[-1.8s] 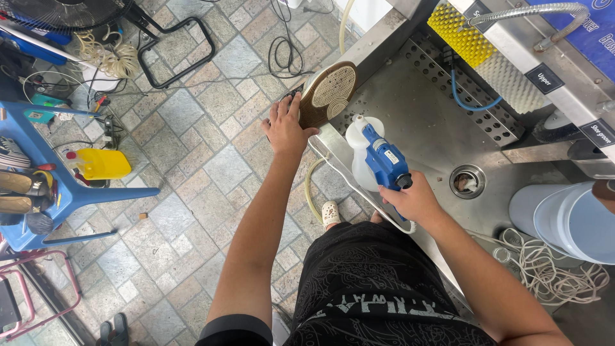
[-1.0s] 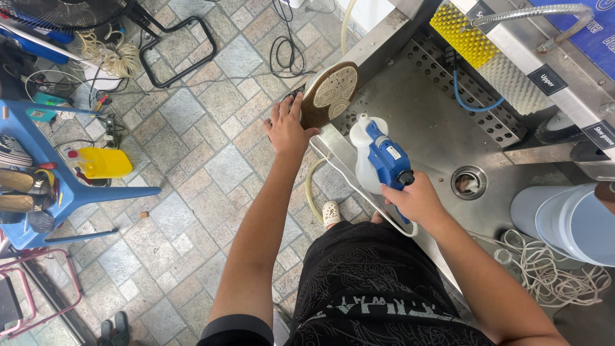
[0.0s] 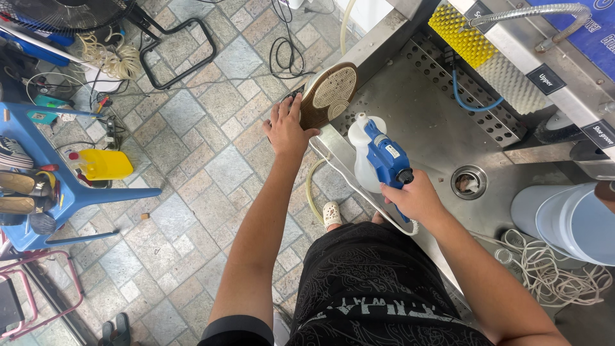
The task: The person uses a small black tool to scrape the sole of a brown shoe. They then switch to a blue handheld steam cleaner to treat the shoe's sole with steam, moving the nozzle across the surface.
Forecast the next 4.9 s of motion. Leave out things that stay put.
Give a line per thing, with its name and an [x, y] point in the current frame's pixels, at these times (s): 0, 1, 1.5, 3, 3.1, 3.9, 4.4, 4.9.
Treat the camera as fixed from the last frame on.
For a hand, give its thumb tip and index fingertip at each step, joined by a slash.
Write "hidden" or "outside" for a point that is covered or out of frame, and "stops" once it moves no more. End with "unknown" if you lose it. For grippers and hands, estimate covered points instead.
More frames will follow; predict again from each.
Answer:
blue handheld steam cleaner: [386, 158] [381, 162] [377, 164] [393, 163] [391, 164] [391, 158] [407, 168] [411, 174]
right hand: [383, 187]/[385, 188] [383, 191]/[386, 188] [379, 192]/[382, 185] [388, 194]/[389, 193] [386, 193]/[388, 193] [386, 188]/[387, 189] [400, 197]/[401, 198] [408, 201]/[409, 200]

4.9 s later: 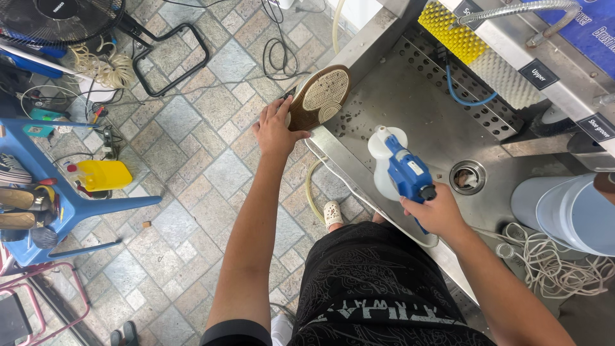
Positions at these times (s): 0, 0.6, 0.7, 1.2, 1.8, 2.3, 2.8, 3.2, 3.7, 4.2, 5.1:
blue handheld steam cleaner: [406, 172] [399, 172] [398, 171] [400, 168] [401, 165] [397, 165] [397, 163] [393, 165] [390, 164] [393, 161] [391, 158]
right hand: [403, 199]/[404, 199] [394, 201]/[398, 198] [393, 201]/[396, 198] [394, 198]/[397, 197] [397, 196]/[398, 197] [395, 197]/[399, 200] [395, 195]/[398, 200] [392, 196]/[396, 198] [385, 194]/[389, 192] stops

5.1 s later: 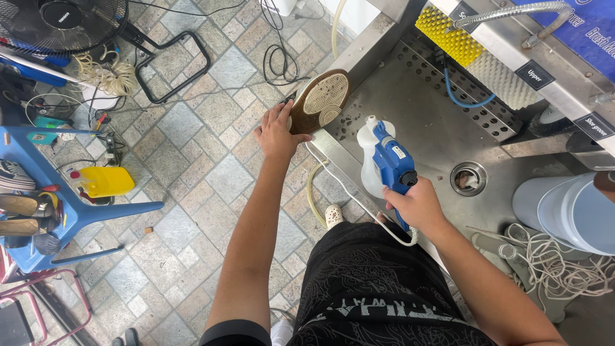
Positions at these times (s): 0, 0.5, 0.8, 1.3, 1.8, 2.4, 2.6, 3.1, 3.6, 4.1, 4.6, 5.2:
blue handheld steam cleaner: [391, 160] [392, 161] [393, 158] [393, 161] [394, 160] [386, 164] [383, 165] [386, 166] [391, 168] [394, 168] [405, 175] [401, 191]
left hand: [311, 145]/[290, 103] [311, 145]/[291, 103] [312, 145]/[291, 103] [312, 145]/[291, 103] [311, 145]/[290, 103] [311, 145]/[291, 103] [311, 145]/[291, 102] [312, 145]/[291, 103] [312, 144]/[291, 102] [311, 144]/[290, 103] [309, 143]/[287, 110] [326, 144]/[307, 90]
right hand: [385, 190]/[388, 191] [387, 192]/[390, 192] [386, 190]/[387, 192] [383, 191]/[383, 194] [384, 191]/[385, 195] [383, 194]/[387, 195] [383, 195]/[387, 194] [383, 196]/[386, 196] [384, 197]/[387, 201] [386, 196]/[387, 201] [391, 202]/[390, 194] [386, 218]/[388, 216]

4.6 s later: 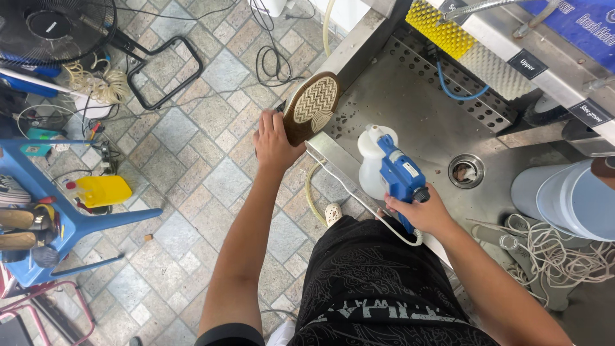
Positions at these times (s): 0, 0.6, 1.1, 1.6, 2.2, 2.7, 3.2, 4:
blue handheld steam cleaner: [400, 172] [397, 189] [396, 185] [398, 183] [394, 180] [389, 179] stops
left hand: [304, 144]/[280, 113] [321, 144]/[299, 92] stops
right hand: [388, 200]/[387, 192] [383, 217]/[385, 214] [386, 215]/[387, 213] [388, 212]/[389, 213] [385, 210]/[388, 212] [381, 208]/[384, 207] [380, 209]/[384, 207] [379, 206]/[382, 203]

